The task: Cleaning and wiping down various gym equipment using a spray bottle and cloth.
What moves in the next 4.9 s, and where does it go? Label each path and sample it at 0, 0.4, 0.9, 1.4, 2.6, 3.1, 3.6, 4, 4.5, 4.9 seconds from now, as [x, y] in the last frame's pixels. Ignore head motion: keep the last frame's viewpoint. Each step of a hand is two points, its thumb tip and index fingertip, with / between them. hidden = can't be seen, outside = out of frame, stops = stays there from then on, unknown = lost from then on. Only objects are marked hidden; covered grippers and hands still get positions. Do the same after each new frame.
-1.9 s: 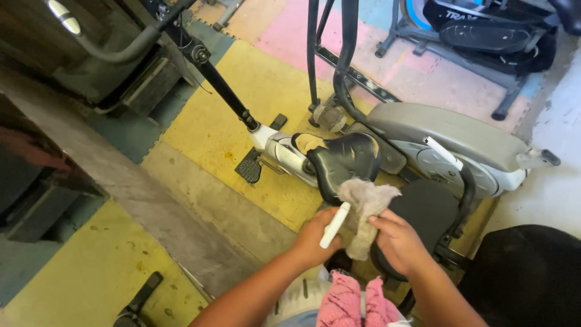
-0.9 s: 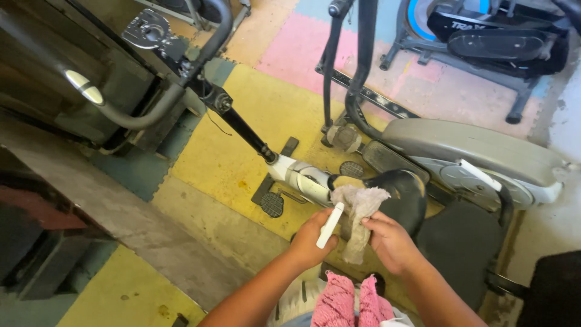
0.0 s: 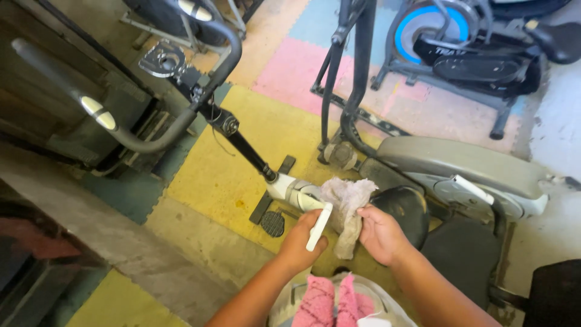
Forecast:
white spray bottle: [319, 228] [337, 230] [328, 227] [264, 190] [276, 199] [280, 205] [291, 205] [284, 197] [276, 196] [277, 191]
dirty beige cleaning cloth: [348, 209] [361, 208] [353, 207] [292, 176] [335, 202] [343, 209] [368, 207] [370, 205] [344, 188] [309, 184]
left hand: [323, 239]/[322, 210] [343, 243]/[341, 213] [332, 241]/[334, 210] [266, 203]/[272, 172] [270, 205]/[277, 198] [276, 211]/[283, 199] [284, 212]/[295, 196] [279, 206]/[291, 188] [272, 204]/[281, 187] [275, 199]/[280, 185]
right hand: [360, 210]/[346, 198] [376, 196]/[353, 195] [367, 199]/[350, 194] [306, 172]/[293, 165] [348, 202]/[346, 193] [355, 210]/[351, 202] [380, 211]/[381, 197] [355, 208]/[371, 202] [323, 203]/[329, 186] [310, 204]/[304, 187]

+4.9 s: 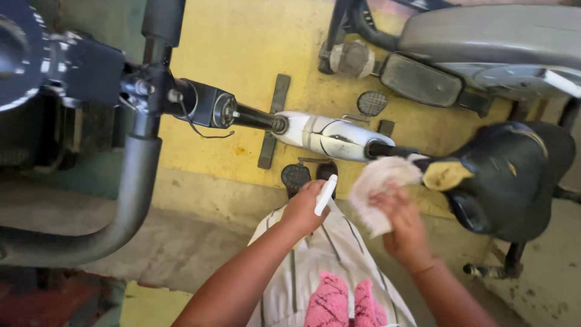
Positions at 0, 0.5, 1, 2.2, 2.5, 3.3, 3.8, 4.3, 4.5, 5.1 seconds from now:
white spray bottle: [325, 195] [323, 157] [333, 138] [331, 130] [325, 127] [324, 130] [326, 125] [328, 124] [325, 124] [323, 129]
dirty beige cleaning cloth: [381, 186] [373, 145] [363, 118] [363, 112] [329, 103] [348, 117] [339, 103] [364, 113] [350, 104] [351, 129]
left hand: [327, 209]/[325, 183] [324, 164]/[320, 145] [334, 142]/[330, 129] [333, 133]/[329, 122] [326, 129]/[322, 119] [326, 131]/[321, 122] [329, 127]/[323, 117] [330, 125]/[325, 115] [326, 125]/[321, 115] [326, 131]/[321, 121]
right hand: [390, 216]/[378, 197] [371, 148]/[376, 137] [360, 136]/[360, 116] [358, 107]/[367, 108] [321, 119]/[321, 105] [346, 131]/[336, 122] [334, 103]/[339, 98] [358, 102]/[363, 107] [341, 104]/[345, 105] [355, 142]/[340, 136]

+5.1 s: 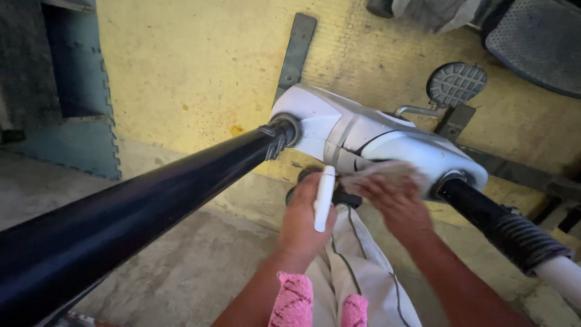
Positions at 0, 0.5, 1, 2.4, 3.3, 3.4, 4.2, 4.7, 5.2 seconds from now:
white spray bottle: [323, 199] [302, 204] [308, 193] [367, 257] [312, 227] [310, 225] [301, 214] [295, 214] [295, 216]
dirty beige cleaning cloth: [383, 176] [381, 158] [348, 137] [424, 215] [358, 154] [353, 148] [299, 127] [293, 113] [323, 130]
left hand: [329, 205]/[323, 175] [307, 209]/[297, 181] [315, 197]/[303, 168] [369, 263]/[367, 231] [319, 229]/[305, 199] [319, 228]/[306, 197] [308, 214]/[297, 183] [299, 212]/[290, 182] [301, 217]/[290, 187]
right hand: [385, 205]/[358, 187] [363, 178]/[343, 157] [336, 131]/[351, 106] [444, 212]/[442, 203] [338, 173]/[339, 149] [335, 166]/[335, 147] [292, 138]/[290, 136] [282, 114]/[287, 120] [308, 158]/[312, 132]

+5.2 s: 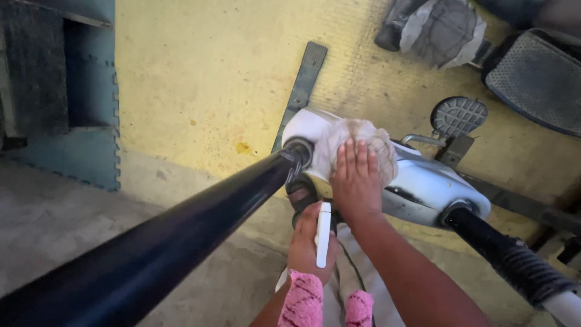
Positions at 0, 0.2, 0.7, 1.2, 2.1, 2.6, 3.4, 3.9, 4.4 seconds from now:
white spray bottle: [323, 235] [320, 236] [295, 241] [312, 251] [329, 278] [335, 318] outside outside hidden
dirty beige cleaning cloth: [354, 145] [348, 162] [325, 167] [346, 168] [337, 186] [388, 203] [307, 168] hidden outside
left hand: [329, 236]/[319, 204] [327, 235]/[318, 204] [305, 236]/[287, 211] [320, 246]/[306, 217] [341, 268]/[321, 236] [351, 305]/[331, 279] outside outside unknown
right hand: [336, 172]/[342, 146] [343, 196]/[336, 170] [303, 208]/[291, 193] [339, 204]/[332, 191] [352, 203]/[353, 173] [414, 266]/[407, 222] [326, 190]/[329, 161] unknown

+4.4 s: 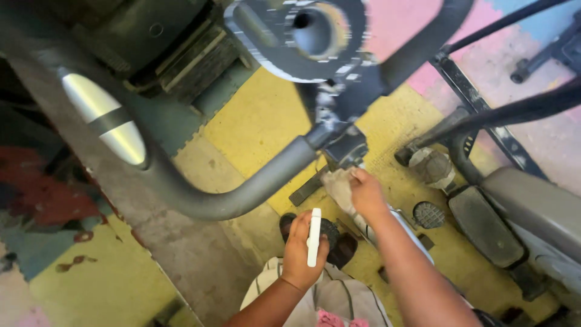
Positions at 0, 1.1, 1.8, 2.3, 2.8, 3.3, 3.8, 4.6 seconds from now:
white spray bottle: [314, 238] [238, 225] [258, 263] [281, 243] [260, 190] [282, 164] [307, 149] [286, 178]
dirty beige cleaning cloth: [339, 188] [290, 150] [329, 216] [369, 112] [312, 131] [373, 198] [387, 127] [330, 92]
left hand: [321, 238]/[315, 213] [246, 213]/[244, 198] [267, 265]/[261, 226] [292, 255]/[280, 209] [267, 205]/[264, 156] [285, 184]/[283, 140] [312, 172]/[307, 136] [291, 197]/[287, 153]
right hand: [352, 178]/[350, 174] [294, 169]/[293, 163] [346, 223]/[338, 205] [382, 99]/[374, 84] [301, 179]/[290, 156] [388, 197]/[392, 181] [404, 126]/[410, 109] [335, 130]/[317, 103]

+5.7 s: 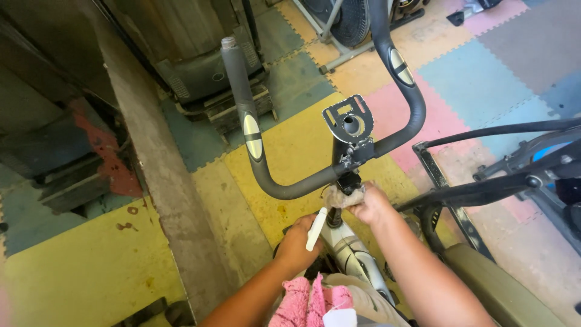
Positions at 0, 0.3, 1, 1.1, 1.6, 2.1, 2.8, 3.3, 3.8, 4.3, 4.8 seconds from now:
white spray bottle: [316, 229] [313, 228] [300, 227] [299, 227] [302, 227] [283, 238] [236, 234] [247, 231] [256, 224] [262, 210] [238, 207]
dirty beige cleaning cloth: [343, 196] [349, 222] [358, 185] [356, 185] [351, 181] [345, 224] [320, 192] [330, 178] [328, 183] [340, 149] [267, 118]
left hand: [318, 240]/[318, 217] [315, 239]/[313, 213] [303, 236]/[301, 213] [302, 237]/[300, 213] [305, 238]/[305, 214] [294, 238]/[290, 210] [252, 227]/[239, 200] [260, 223]/[248, 194] [266, 218]/[255, 190] [272, 206]/[268, 188] [247, 202]/[236, 182]
right hand: [365, 180]/[353, 180] [360, 200]/[353, 204] [344, 212]/[337, 191] [340, 210]/[333, 191] [342, 207]/[333, 186] [360, 221]/[350, 207] [287, 207]/[283, 183] [338, 197]/[322, 176] [328, 195]/[314, 180] [350, 148]/[343, 135] [258, 155]/[281, 120]

